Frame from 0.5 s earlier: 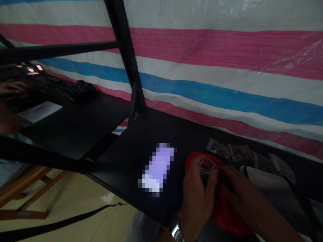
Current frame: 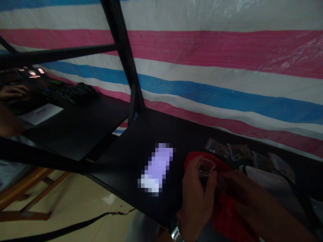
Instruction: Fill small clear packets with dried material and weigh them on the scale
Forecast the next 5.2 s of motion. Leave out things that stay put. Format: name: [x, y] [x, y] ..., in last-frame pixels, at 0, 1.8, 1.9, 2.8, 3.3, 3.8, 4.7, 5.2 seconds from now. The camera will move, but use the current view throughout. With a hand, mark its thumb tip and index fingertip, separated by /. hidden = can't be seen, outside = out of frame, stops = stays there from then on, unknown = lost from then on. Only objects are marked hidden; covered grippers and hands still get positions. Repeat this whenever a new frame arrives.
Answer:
small clear zip packet: [205, 169] hidden [241, 232] [217, 201] [206, 187] [208, 175] [213, 178] [217, 172]
small clear scoop cup: hidden [217, 184] [216, 184] [210, 188] [224, 169] [220, 170] [232, 179] hidden
right hand: [230, 198]/[212, 184] [227, 195]/[218, 187] [225, 191]/[220, 187] [226, 209]/[204, 193] [231, 173]/[227, 167] [225, 182]/[218, 174] [225, 185]/[216, 177] [226, 171]/[214, 161]

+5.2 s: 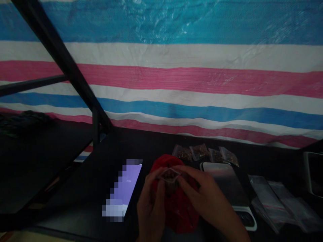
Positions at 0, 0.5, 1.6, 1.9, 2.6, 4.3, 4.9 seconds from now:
small clear zip packet: [171, 178] [172, 183] [176, 203] [176, 207] [178, 203] [223, 182] [224, 184]
left hand: [162, 180]/[162, 170] [160, 179]/[167, 178] [164, 183]/[157, 176] [163, 185]/[158, 176] [164, 187]/[160, 179] unknown
right hand: [175, 175]/[167, 169] [179, 178]/[174, 180] [173, 181]/[173, 186] [171, 184]/[172, 187] [176, 187]/[174, 180] [255, 171]/[248, 168] [237, 172]/[234, 168]

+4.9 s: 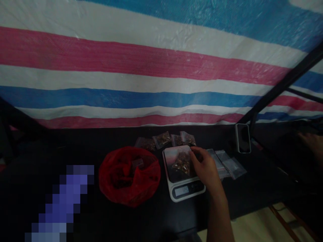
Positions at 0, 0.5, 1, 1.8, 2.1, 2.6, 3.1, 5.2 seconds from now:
red plastic bag: [130, 175] [130, 175] [130, 175] [122, 187] [123, 187] [123, 188] [124, 187] [130, 181]
small clear zip packet: [182, 164] [175, 157] [137, 185] [134, 180] [134, 180] [136, 179] [137, 178] [142, 188]
right hand: [191, 151]/[190, 148] [184, 146]/[188, 142] [137, 166]/[131, 162] [138, 184]/[127, 176] [140, 184]/[127, 175] [142, 188]/[127, 175] [143, 184]/[126, 172] [140, 192]/[136, 169]

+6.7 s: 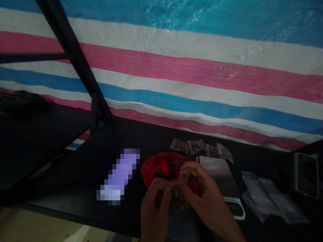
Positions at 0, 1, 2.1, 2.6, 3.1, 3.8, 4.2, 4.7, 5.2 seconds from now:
red plastic bag: [164, 171] [164, 171] [164, 171] [164, 171] [164, 171] [164, 171] [164, 171] [164, 171] [177, 179]
small clear zip packet: [177, 195] [221, 173] [221, 172] [221, 172] [221, 172] [200, 165] [197, 163] [191, 163] [205, 142]
left hand: [170, 184]/[173, 191] [163, 181]/[167, 180] unknown
right hand: [180, 182]/[179, 172] [227, 162]/[229, 159] [251, 166]/[243, 165] [238, 164]/[234, 161] [234, 160]/[234, 156] [200, 156]/[201, 144] [197, 155]/[198, 144] [190, 154]/[195, 144] [206, 138]/[208, 139]

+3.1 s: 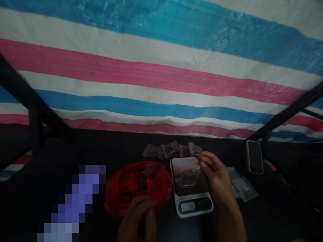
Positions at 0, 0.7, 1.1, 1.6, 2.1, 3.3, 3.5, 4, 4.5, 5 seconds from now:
red plastic bag: [138, 187] [138, 187] [138, 187] [138, 187] [145, 191] [140, 190] [142, 198] [148, 194] [137, 200] [131, 207]
small clear zip packet: [188, 173] [167, 172] [162, 170] [156, 172] [172, 146] hidden hidden hidden hidden hidden
left hand: [152, 198]/[156, 191] [159, 170]/[161, 169] [156, 165]/[160, 167] [148, 165]/[154, 167] [133, 182]/[135, 169] [118, 192]/[118, 171] [119, 194]/[119, 170] [132, 187]/[130, 176] [125, 181]/[126, 167] [117, 193]/[115, 185]
right hand: [198, 159]/[199, 154] [163, 164]/[165, 150] [160, 163]/[161, 151] [152, 163]/[159, 152] [172, 142]/[175, 142] [167, 179]/[150, 155] [168, 177]/[156, 157] [157, 178]/[158, 164] [161, 173]/[142, 175] [163, 183]/[146, 181]

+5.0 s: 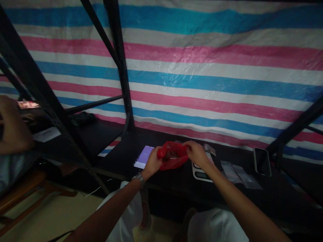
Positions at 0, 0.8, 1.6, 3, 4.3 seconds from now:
left hand: [165, 153]/[164, 149] [163, 164]/[169, 155] [171, 167]/[174, 152] [171, 163]/[173, 153] [185, 178]/[187, 165]
right hand: [187, 150]/[179, 149] [175, 161]/[174, 154] [177, 160]/[176, 157] [196, 148]/[193, 148] [191, 169]/[187, 167]

